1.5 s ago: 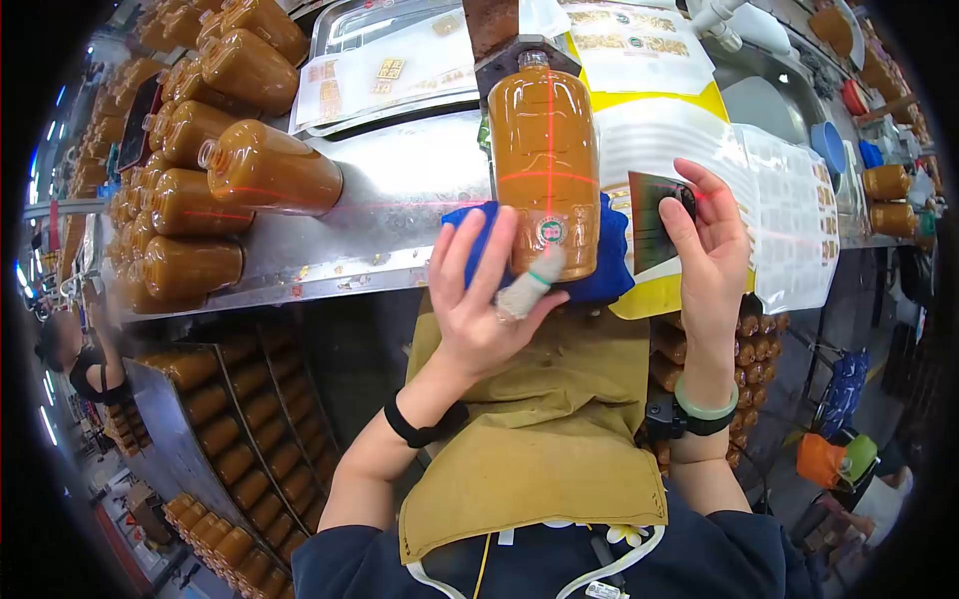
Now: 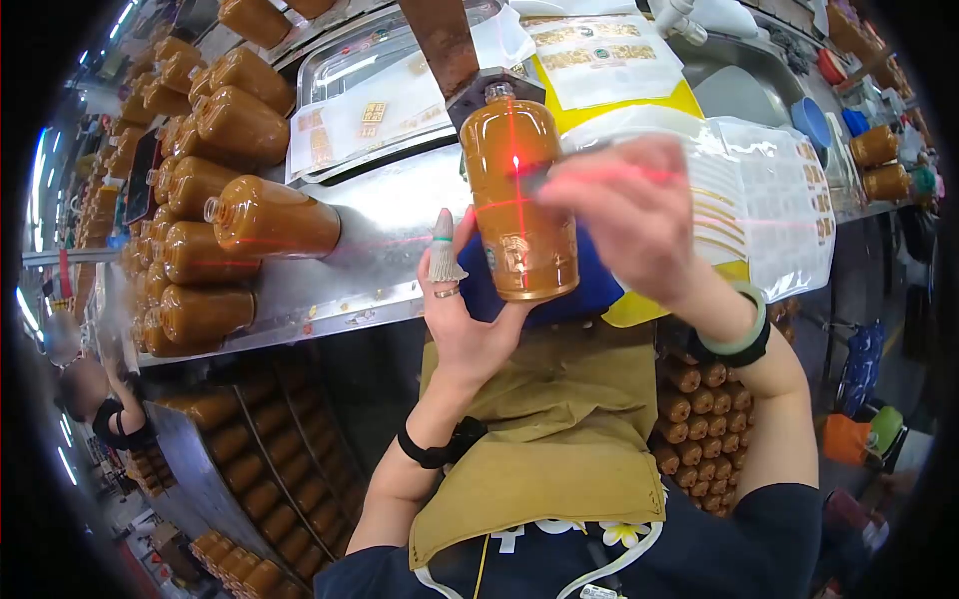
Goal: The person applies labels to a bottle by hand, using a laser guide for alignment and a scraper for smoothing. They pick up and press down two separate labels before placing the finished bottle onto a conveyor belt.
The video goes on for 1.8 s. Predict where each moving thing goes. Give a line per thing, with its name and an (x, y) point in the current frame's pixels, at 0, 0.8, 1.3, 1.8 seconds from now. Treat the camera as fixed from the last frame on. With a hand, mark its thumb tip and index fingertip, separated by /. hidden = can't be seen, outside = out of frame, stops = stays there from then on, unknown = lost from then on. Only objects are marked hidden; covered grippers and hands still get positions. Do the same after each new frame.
dark flat scraper card: (548, 177) (557, 239) (519, 340) (526, 332)
left hand: (531, 284)/(450, 213) (517, 283)/(476, 213) stops
right hand: (571, 216)/(561, 202) (582, 248)/(566, 239) (570, 315)/(543, 310) (573, 323)/(547, 311)

